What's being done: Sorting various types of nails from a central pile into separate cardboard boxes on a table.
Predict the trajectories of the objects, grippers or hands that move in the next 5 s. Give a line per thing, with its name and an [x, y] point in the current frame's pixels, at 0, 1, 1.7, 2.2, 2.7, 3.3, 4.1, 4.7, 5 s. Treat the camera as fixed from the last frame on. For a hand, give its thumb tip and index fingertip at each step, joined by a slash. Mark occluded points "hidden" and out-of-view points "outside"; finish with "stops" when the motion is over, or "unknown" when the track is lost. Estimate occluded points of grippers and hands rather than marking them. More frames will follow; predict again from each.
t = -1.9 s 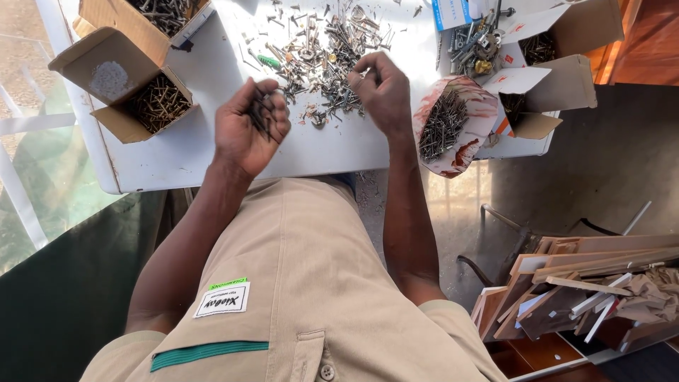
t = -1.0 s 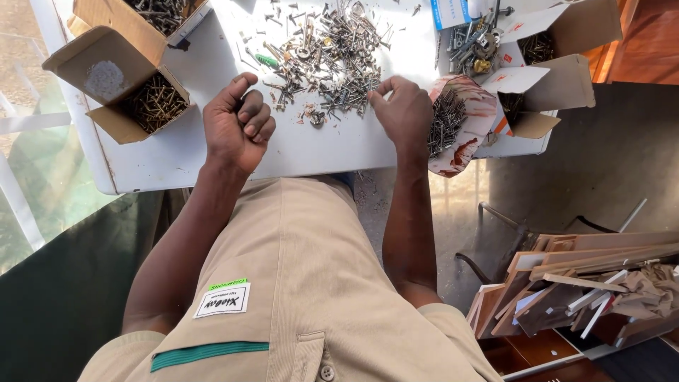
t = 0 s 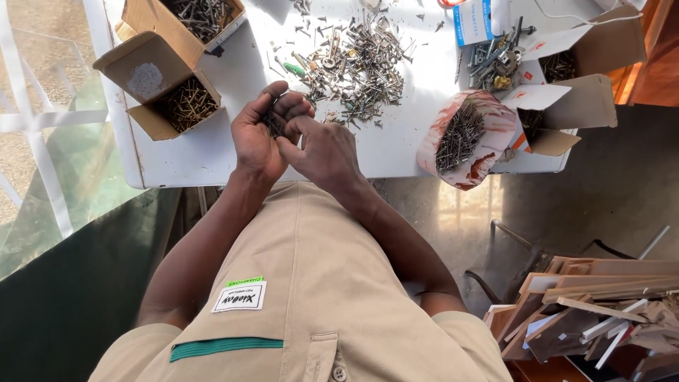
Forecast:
left hand: [262, 99]/[280, 84] [267, 87]/[292, 98] [276, 109]/[284, 98] [278, 101]/[284, 88] [275, 103]/[281, 96] [278, 99]/[279, 87] [277, 102]/[282, 93] [276, 104]/[278, 97] [272, 106]/[273, 99]
right hand: [281, 136]/[291, 139] [273, 137]/[279, 100] [375, 64]/[384, 59] [360, 78]/[362, 78] [332, 73]/[337, 69] [388, 74]/[390, 63] [352, 117]/[357, 100] [308, 78]/[322, 59] [355, 63]/[352, 57]

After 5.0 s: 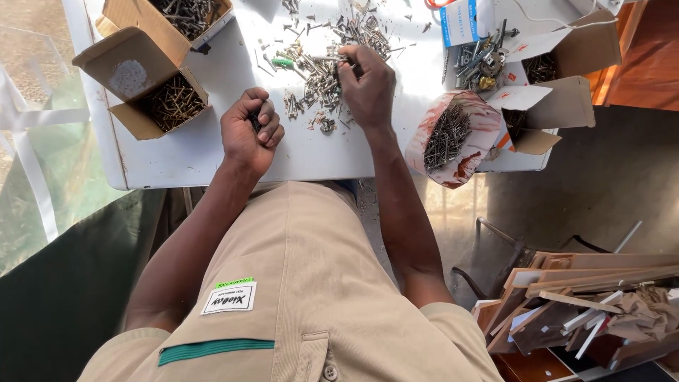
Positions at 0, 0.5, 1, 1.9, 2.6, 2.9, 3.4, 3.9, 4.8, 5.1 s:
handful of dark nails: [255, 121] [255, 120] [256, 120] [254, 120] [237, 98] [167, 4] hidden hidden hidden hidden
small bunch of dark screws: hidden hidden [377, 84] [366, 86] [351, 95] [353, 116] [355, 112] [253, 101] [243, 106] [246, 107]
left hand: [261, 104]/[262, 97] [261, 104]/[263, 98] [262, 105]/[264, 99] [253, 102]/[260, 98] [224, 77]/[228, 54] outside [235, 33]/[241, 21] [243, 77]/[261, 92] [221, 86]/[255, 83] [225, 88]/[259, 84]
right hand: [345, 61]/[342, 55] [367, 74]/[360, 64] [376, 76]/[371, 64] [351, 54]/[353, 54] [367, 74]/[345, 79] [363, 94]/[346, 104] [376, 90]/[344, 96] [306, 91]/[303, 86] [296, 101]/[300, 101] [302, 97]/[303, 97]

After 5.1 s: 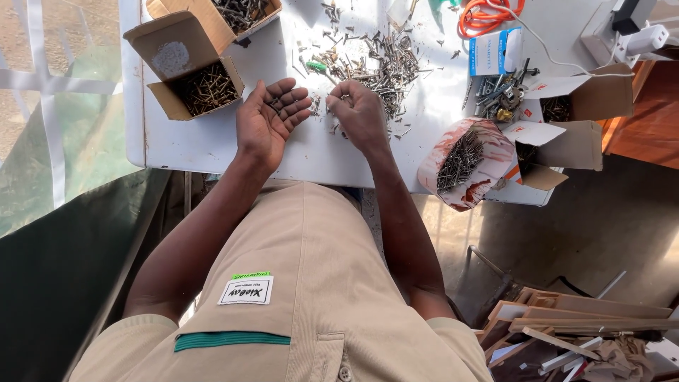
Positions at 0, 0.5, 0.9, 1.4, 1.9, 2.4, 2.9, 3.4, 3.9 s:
small bunch of dark screws: [277, 104] [290, 110] [281, 111] stops
left hand: [260, 83]/[292, 84] [286, 95]/[308, 102] [281, 91]/[286, 111] stops
right hand: [332, 102]/[332, 102] [300, 116]/[300, 103] [353, 94]/[350, 83] [369, 81]/[368, 84] [386, 84]/[379, 75] [337, 89]/[346, 91] [382, 89]/[381, 88] [349, 88]/[354, 89] [358, 84]/[358, 85]

